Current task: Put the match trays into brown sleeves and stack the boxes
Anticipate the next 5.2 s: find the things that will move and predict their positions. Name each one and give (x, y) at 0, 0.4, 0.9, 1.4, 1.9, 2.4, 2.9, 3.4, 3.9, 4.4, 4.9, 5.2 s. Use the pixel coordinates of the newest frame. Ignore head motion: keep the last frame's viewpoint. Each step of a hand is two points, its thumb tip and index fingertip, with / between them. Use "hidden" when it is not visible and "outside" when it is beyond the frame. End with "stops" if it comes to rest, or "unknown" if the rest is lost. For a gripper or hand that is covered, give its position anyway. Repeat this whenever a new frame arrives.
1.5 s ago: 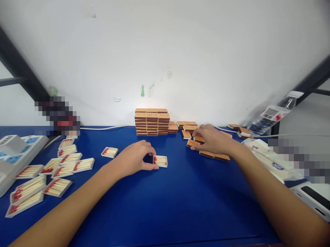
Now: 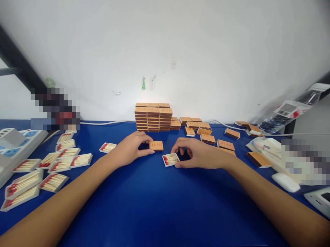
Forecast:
white tray of matches: (171, 159) (174, 146) (173, 148) (172, 152) stops
right hand: (176, 167)/(173, 156) (178, 152)/(175, 144) (177, 153)/(175, 146) (175, 151)/(177, 154) (175, 149)/(177, 153) (177, 150)/(179, 154) (176, 150)/(179, 155) (175, 152)/(178, 156) (176, 144)/(175, 143) (173, 142)/(174, 144) (171, 148)/(173, 150) (173, 151)/(176, 154)

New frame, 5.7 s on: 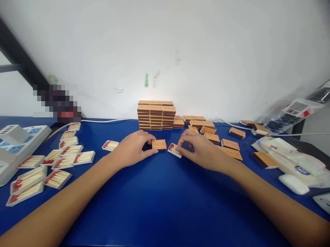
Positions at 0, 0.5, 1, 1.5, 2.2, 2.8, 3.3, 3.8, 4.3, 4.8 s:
white tray of matches: (175, 150) (175, 150) (176, 150) (175, 148) (175, 144) (174, 145) (174, 141) stops
left hand: (157, 150)/(156, 143) (157, 150)/(157, 143) (157, 149)/(156, 142) (157, 148)/(160, 143) (156, 147)/(160, 141) (156, 148)/(161, 143) (158, 148)/(161, 143) (159, 147)/(160, 142) (160, 146)/(161, 142) (163, 150)/(163, 144)
right hand: (177, 146)/(180, 150) (177, 148)/(182, 153) (176, 155)/(180, 150) (177, 153)/(173, 145) (177, 148)/(170, 141) (177, 147)/(169, 141) (176, 145)/(171, 139) (175, 143)/(172, 136) (174, 145)/(169, 142) (173, 146)/(170, 140)

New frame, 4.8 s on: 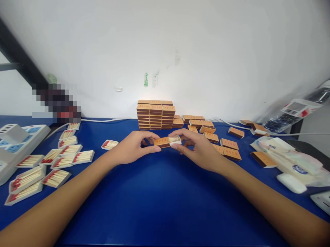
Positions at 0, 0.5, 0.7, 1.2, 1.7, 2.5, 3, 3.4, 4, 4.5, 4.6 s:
white tray of matches: (174, 141) (170, 131) (169, 132) (172, 139) (173, 141) (174, 139) (175, 145) (175, 148) (173, 139) hidden hidden
brown matchbox sleeve: (162, 142) (159, 134) (160, 134) (163, 139) (164, 140) (163, 139) (165, 144) (165, 147) (162, 139) (162, 135) (162, 136)
left hand: (162, 149)/(163, 143) (162, 141)/(160, 132) (161, 141)/(161, 130) (162, 146)/(161, 134) (162, 148)/(162, 136) (163, 147)/(162, 136) (164, 151)/(165, 139) (165, 154)/(165, 142) (163, 146)/(161, 135) (162, 142)/(159, 131) (162, 142)/(159, 131)
right hand: (172, 145)/(169, 139) (176, 138)/(171, 124) (176, 138)/(177, 121) (174, 144)/(171, 137) (174, 147)/(174, 142) (174, 144)/(173, 134) (178, 145)/(176, 146) (178, 147)/(177, 150) (177, 136)/(177, 135) (172, 139)/(171, 128) (171, 141)/(166, 131)

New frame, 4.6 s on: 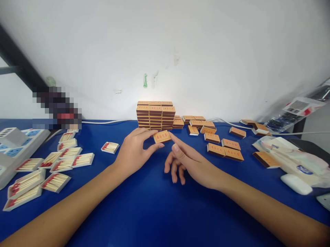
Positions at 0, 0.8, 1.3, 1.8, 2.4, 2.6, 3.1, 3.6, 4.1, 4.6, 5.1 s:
brown matchbox sleeve: (162, 137) (180, 114) (177, 115) stops
white tray of matches: (110, 148) (110, 148) (110, 148) (112, 147) (165, 160) (168, 162) (168, 162) (168, 162) (173, 147) (174, 143) (174, 142)
brown matchbox sleeve: (193, 130) (193, 130) (193, 130) (194, 131) (187, 135) (175, 141) (168, 145) (163, 148) (159, 144) stops
left hand: (162, 143)/(159, 132) (160, 148)/(158, 140) (122, 136)/(110, 134) (110, 152)/(112, 144) (169, 168)/(167, 156) (170, 161)/(165, 143) (155, 145)/(168, 140) (158, 150)/(164, 141) (156, 146)/(160, 139) (158, 149)/(161, 141) (159, 148)/(162, 139)
right hand: (171, 143)/(166, 132) (184, 117)/(184, 112) (180, 116)/(181, 112) (194, 130)/(202, 136) (185, 138)/(192, 138) (178, 146)/(177, 141) (174, 144)/(166, 146) (172, 174)/(173, 158) (177, 152)/(175, 144) (176, 148)/(176, 142) (176, 148)/(171, 136)

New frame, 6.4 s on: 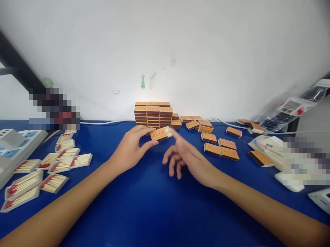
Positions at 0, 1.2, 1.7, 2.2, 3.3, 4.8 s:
brown matchbox sleeve: (158, 134) (165, 144) (167, 146) (176, 119) stops
white tray of matches: (81, 161) (81, 161) (81, 161) (81, 161) (113, 157) (162, 164)
brown matchbox sleeve: (205, 129) (205, 129) (205, 129) hidden (207, 128) (176, 146)
left hand: (158, 140)/(158, 131) (163, 155)/(163, 135) (161, 160)/(161, 137) (160, 158)/(158, 142) (113, 157)/(111, 154) (159, 170)/(157, 164)
right hand: (174, 138)/(174, 126) (170, 151)/(164, 140) (171, 151)/(165, 141) (178, 123)/(176, 117) (210, 124)/(208, 124) (182, 141)/(185, 154)

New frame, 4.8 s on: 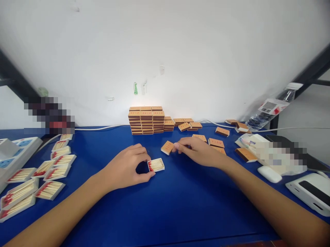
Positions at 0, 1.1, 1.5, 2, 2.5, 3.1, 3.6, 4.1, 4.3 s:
white tray of matches: (156, 165) (176, 152) (176, 144) (169, 154) (174, 151) stops
brown matchbox sleeve: (168, 148) (161, 149) (160, 145) (158, 147) (152, 149) stops
left hand: (154, 172)/(152, 166) (164, 157)/(160, 142) (160, 155)/(156, 140) (159, 155)/(158, 141) (153, 153)/(152, 147) (150, 156)/(152, 149) stops
right hand: (174, 143)/(178, 155) (178, 158)/(175, 150) (177, 150)/(176, 144) (173, 158)/(167, 150) (175, 157)/(169, 146) (174, 154)/(171, 150) (173, 155)/(170, 152) (173, 155)/(171, 152) (175, 154)/(173, 152)

